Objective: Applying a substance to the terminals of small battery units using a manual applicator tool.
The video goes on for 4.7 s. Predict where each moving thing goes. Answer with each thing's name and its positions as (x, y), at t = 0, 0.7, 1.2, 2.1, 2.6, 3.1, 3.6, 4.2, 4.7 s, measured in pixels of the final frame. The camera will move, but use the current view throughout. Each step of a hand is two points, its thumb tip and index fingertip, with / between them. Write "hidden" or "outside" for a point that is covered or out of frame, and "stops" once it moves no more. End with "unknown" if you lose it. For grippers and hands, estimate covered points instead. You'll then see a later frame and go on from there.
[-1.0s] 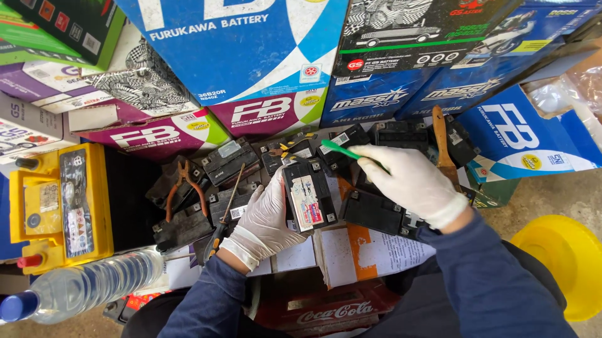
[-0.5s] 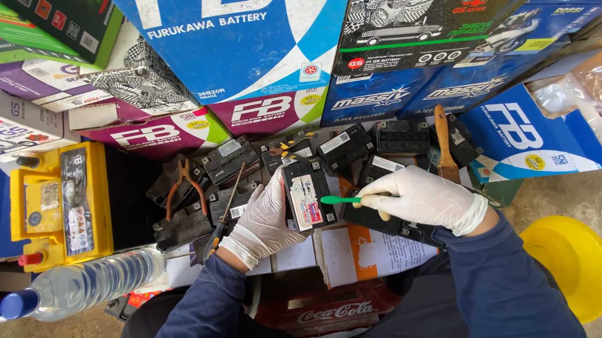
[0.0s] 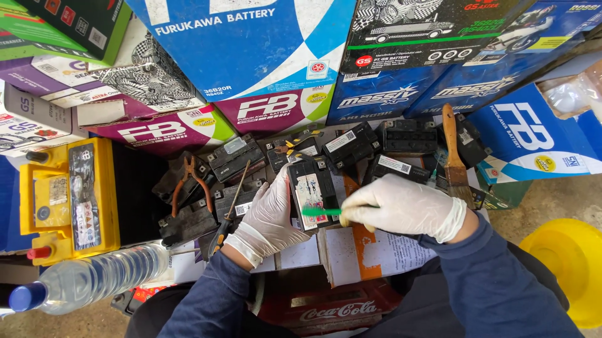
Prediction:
green toothbrush: (337, 212) (329, 184) (323, 191) (324, 173) (323, 176) (342, 160) (341, 156) (325, 197) (328, 207)
left hand: (321, 244)/(306, 166) (322, 245)/(300, 176) (319, 241)/(305, 177) (322, 243)/(303, 179) (325, 238)/(306, 177) (326, 240)/(306, 176) (327, 241)/(306, 175) (328, 240)/(304, 173) (326, 220)/(303, 165)
right hand: (346, 210)/(336, 216) (337, 187)/(326, 184) (333, 191)/(325, 202) (332, 177)/(330, 192) (332, 183)/(329, 197) (349, 166)/(343, 170) (348, 163)/(340, 163) (339, 198)/(328, 207) (339, 207)/(333, 223)

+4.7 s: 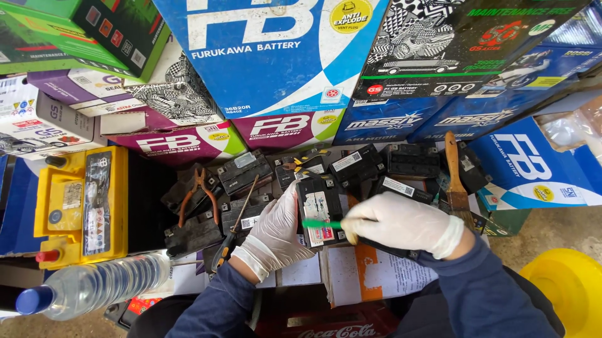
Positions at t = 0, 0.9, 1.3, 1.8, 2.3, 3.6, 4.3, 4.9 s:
green toothbrush: (337, 224) (350, 211) (372, 220) (375, 228) (352, 249) (344, 252) (338, 253) (343, 252)
left hand: (335, 237)/(313, 183) (331, 267)/(310, 190) (332, 259)/(308, 188) (330, 259)/(314, 179) (321, 242)/(310, 182) (326, 242)/(314, 179) stops
right hand: (347, 225)/(341, 240) (360, 210)/(360, 229) (383, 221)/(395, 238) (385, 227)/(399, 249) (360, 252)/(355, 251) (351, 257)/(351, 254) (346, 256)/(348, 256) (350, 254)/(353, 253)

